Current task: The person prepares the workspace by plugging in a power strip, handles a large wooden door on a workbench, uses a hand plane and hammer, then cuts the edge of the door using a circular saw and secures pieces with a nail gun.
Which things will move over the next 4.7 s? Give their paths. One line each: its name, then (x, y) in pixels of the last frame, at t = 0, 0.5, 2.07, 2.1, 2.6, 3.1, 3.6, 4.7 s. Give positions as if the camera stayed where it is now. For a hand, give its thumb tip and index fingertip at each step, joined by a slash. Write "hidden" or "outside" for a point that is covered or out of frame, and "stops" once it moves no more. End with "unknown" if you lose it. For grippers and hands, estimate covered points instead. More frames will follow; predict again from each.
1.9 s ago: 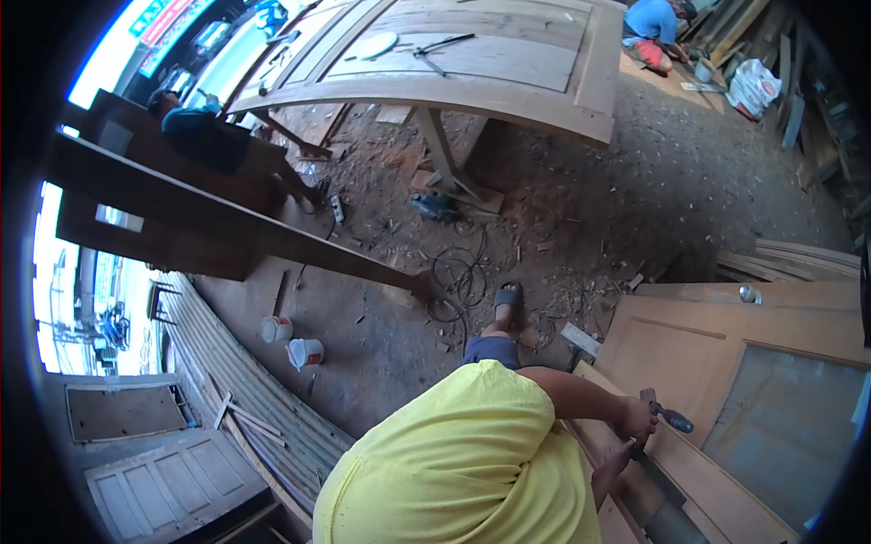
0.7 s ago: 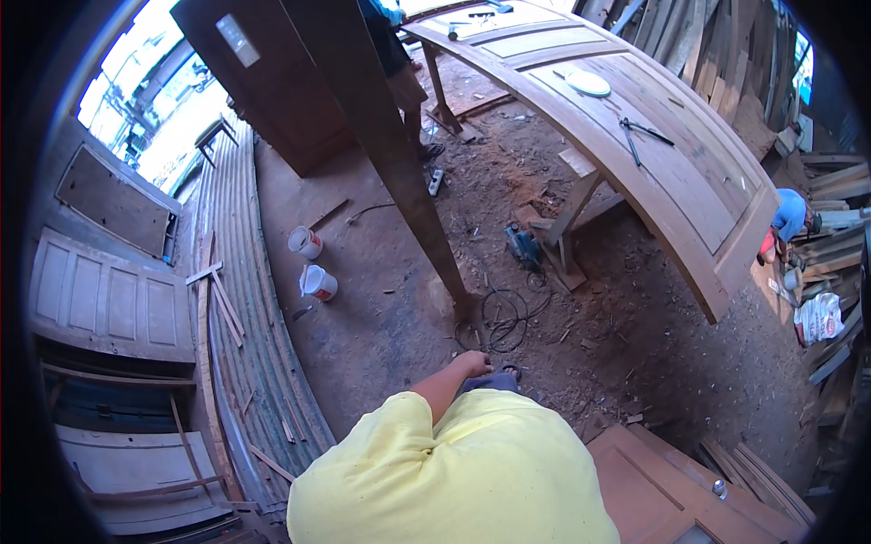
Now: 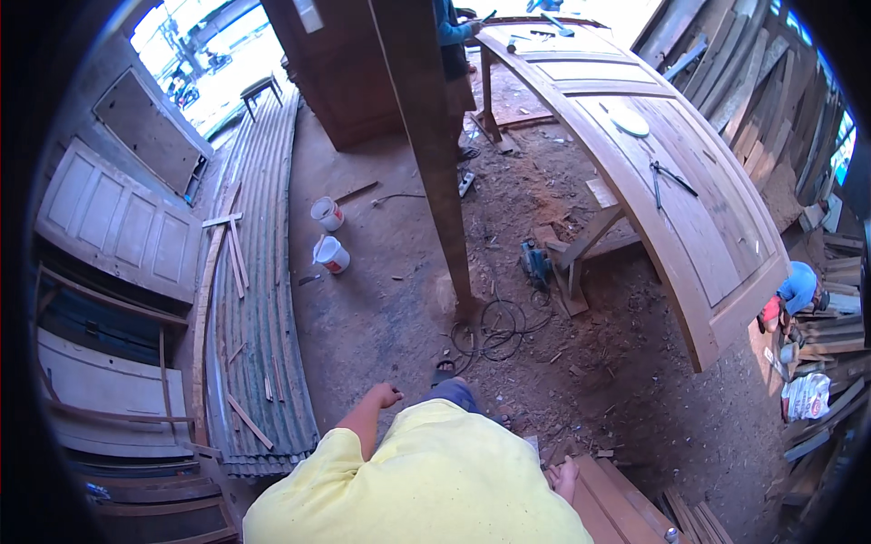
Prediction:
white three-socket power strip: (465, 182) (465, 182) (465, 182) (465, 182) (469, 188) (468, 186) (470, 187) (492, 190)
dark power cord with black plug: hidden (449, 167) (449, 167) (449, 167) (451, 168) (452, 169) (415, 173) (437, 171)
left hand: (404, 397)/(400, 393) (371, 344)/(370, 346) (379, 156)/(379, 160) (387, 152)/(388, 156) (466, 197)/(459, 194) (472, 196)/(465, 196) (474, 197)/(464, 195) (496, 207)/(486, 199)
right hand: (565, 454)/(566, 457) (521, 355)/(525, 357) (485, 162)/(487, 167) (485, 160)/(487, 164) (462, 185)/(471, 192) (458, 181)/(465, 188) (421, 179)/(423, 183) (467, 150)/(461, 150)

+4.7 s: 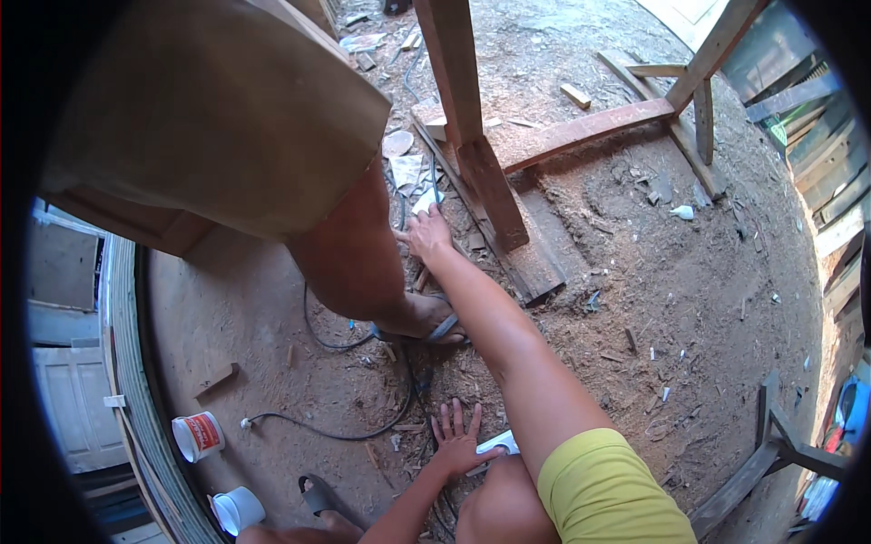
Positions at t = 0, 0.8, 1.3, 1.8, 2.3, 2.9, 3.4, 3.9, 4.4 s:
grey power cord with white plug: (347, 437) (347, 437) (361, 376) (373, 393) (395, 378) (407, 311) (402, 271) (532, 348) (528, 338)
black power cord with black plug: hidden (420, 368) (455, 318) (439, 339) (427, 373) (368, 377) (393, 382) stops
left hand: (503, 454)/(475, 405) (485, 441)/(473, 403) (465, 417)/(464, 392) (432, 383)/(427, 369) (370, 400)/(362, 393) (358, 395)/(386, 418) (432, 403)/(454, 385) (470, 410)/(479, 421) (493, 446)/(493, 418)
right hand: (409, 237)/(393, 232) (442, 249)/(450, 247) (476, 287)/(473, 280) (430, 318)/(447, 304) (456, 351)/(457, 341) (445, 286)/(474, 234) (426, 335)/(406, 364) (515, 315)/(536, 291) (521, 471)/(504, 441)

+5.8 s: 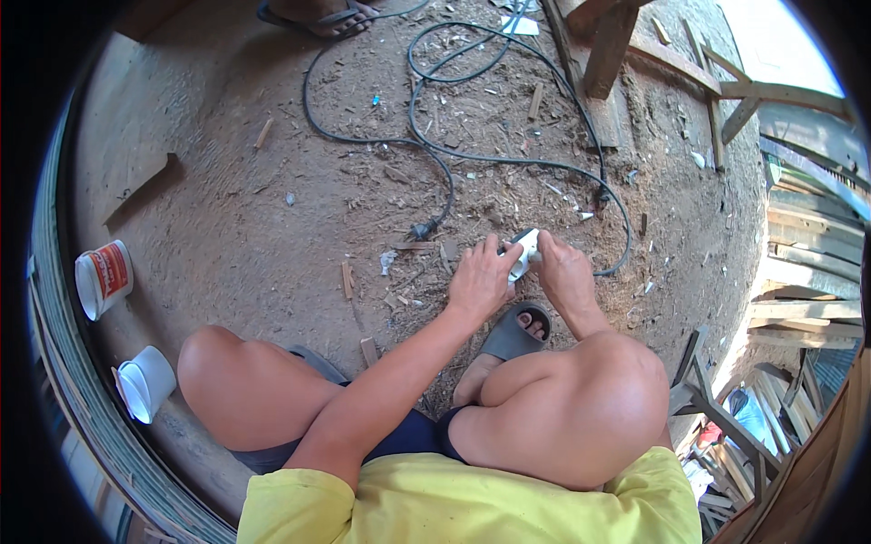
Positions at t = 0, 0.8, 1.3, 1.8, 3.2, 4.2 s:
white three-socket power strip: (520, 256) (476, 303) (476, 303) (476, 303) (476, 303) hidden
grey power cord with white plug: (599, 180) (520, 174) hidden hidden hidden hidden
left hand: (508, 286)/(513, 250) (194, 380)/(206, 363) outside outside outside outside
right hand: (540, 256)/(544, 250) (618, 287)/(614, 265) (83, 305)/(100, 283) (120, 473)/(121, 462) outside outside

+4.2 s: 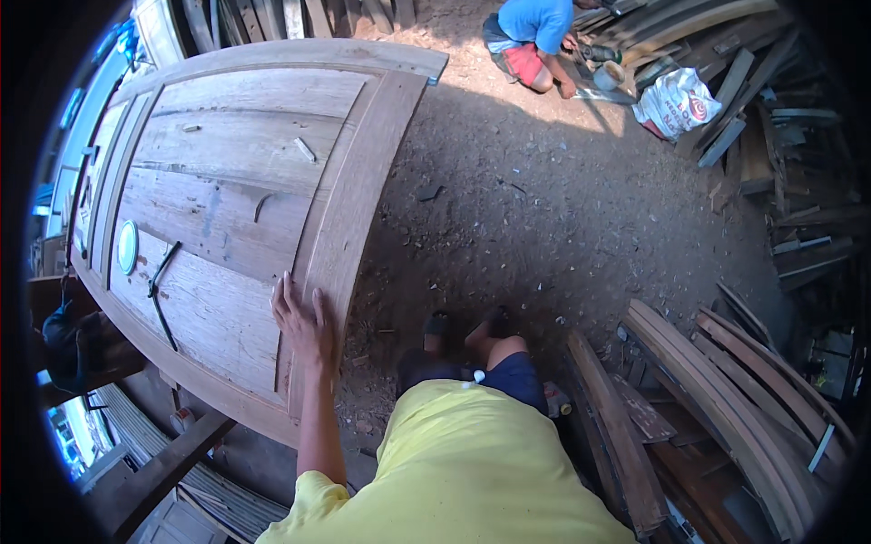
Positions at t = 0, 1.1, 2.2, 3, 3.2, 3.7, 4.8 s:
left hand: (318, 293)/(287, 276) (288, 260)/(275, 284) (177, 54)/(169, 58) (143, 91)/(139, 97) (132, 102)/(128, 108) (124, 112)/(118, 122) (124, 96)/(121, 99)
right hand: (541, 424)/(540, 421) (530, 85)/(529, 87) (333, 18)/(337, 19) (171, 58)/(175, 64) (159, 65)/(163, 72) (158, 64)/(161, 67) (93, 164)/(93, 173)

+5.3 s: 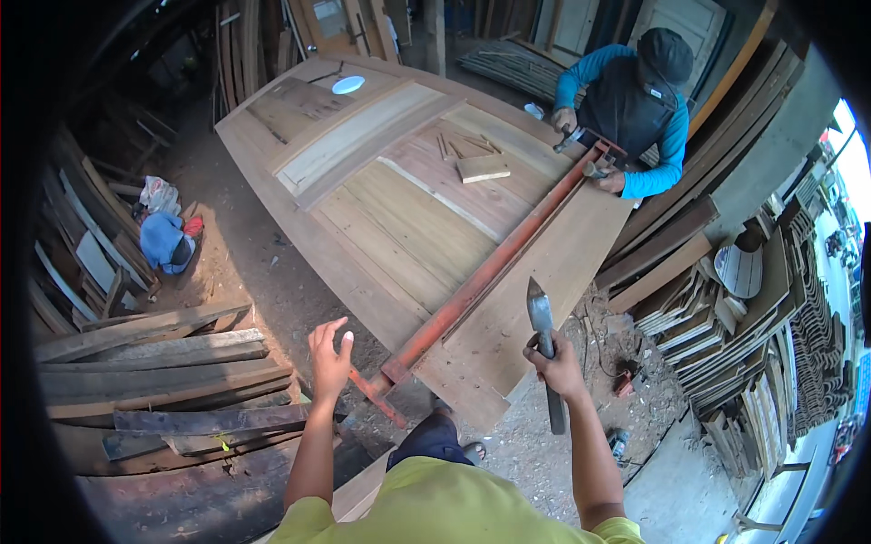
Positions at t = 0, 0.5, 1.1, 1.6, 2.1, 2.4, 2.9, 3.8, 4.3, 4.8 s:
dark steel hatchet: (546, 343) hidden hidden (606, 398) (620, 372) (617, 367) (569, 352) (460, 350) (476, 324) (530, 330)
thin wooden peg: (441, 148) (441, 148) (439, 168) (398, 267) (460, 387) (415, 364) (430, 358) (438, 361) stops
thin wooden peg: (445, 144) (445, 144) (437, 172) (455, 258) stops
thin wooden peg: (456, 150) (456, 150) (435, 176) (430, 253) stops
left hand: (349, 336)/(343, 321) (447, 155)/(430, 149) (439, 175)/(430, 173) (403, 267)/(394, 270) (458, 400)/(441, 388) (425, 363)/(416, 360) (439, 360)/(429, 356) (446, 394)/(427, 396) (445, 397)/(431, 399) (430, 345)/(419, 340)
right hand: (526, 351)/(535, 351) (584, 455)/(595, 449) (597, 466)/(601, 471) (598, 399)/(600, 402) (614, 369)/(612, 361) (607, 374)/(606, 355) (563, 359)/(555, 340) (479, 362)/(475, 342) (474, 350)/(472, 326) (532, 343)/(533, 326)

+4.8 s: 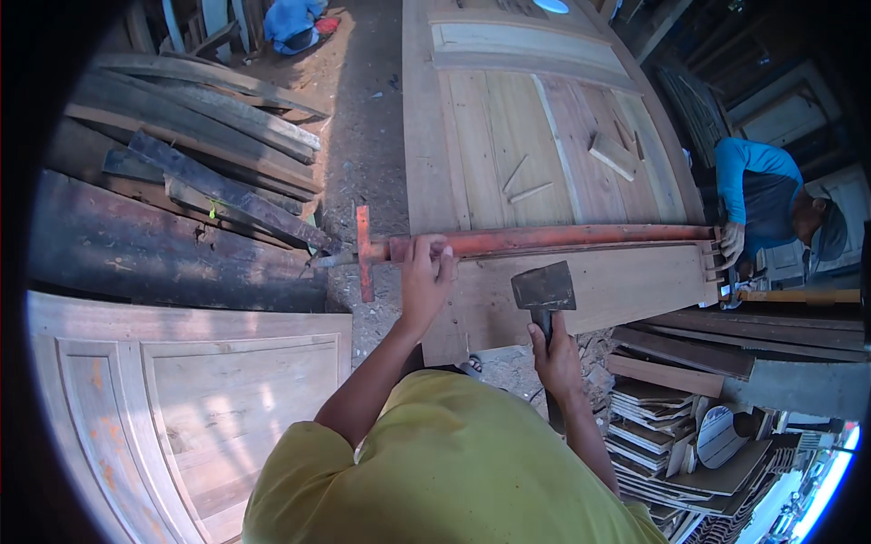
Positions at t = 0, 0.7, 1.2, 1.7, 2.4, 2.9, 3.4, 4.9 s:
dark steel hatchet: (544, 316) (580, 379) (564, 369) (508, 334) (518, 302) (547, 340) (551, 349) (556, 366)
thin wooden peg: (531, 192) (458, 266) (442, 323) (459, 314) (454, 322) stops
thin wooden peg: (514, 174) (514, 174) (514, 174) (514, 174) (514, 174) (514, 174) (514, 174) (433, 303)
left hand: (452, 253)/(446, 241) (441, 257)/(440, 248) (431, 322)/(426, 314) (461, 323)/(446, 307) (425, 329)/(420, 324) (429, 329)/(423, 325) (467, 219)/(459, 202) (423, 304)/(418, 290)
right hand: (535, 328)/(548, 315) (572, 372)/(572, 375) (553, 373)/(555, 371) (502, 355)/(516, 334) (506, 332)/(517, 314) (497, 353)/(509, 333) (540, 366)/(552, 360) (545, 379)/(550, 375)

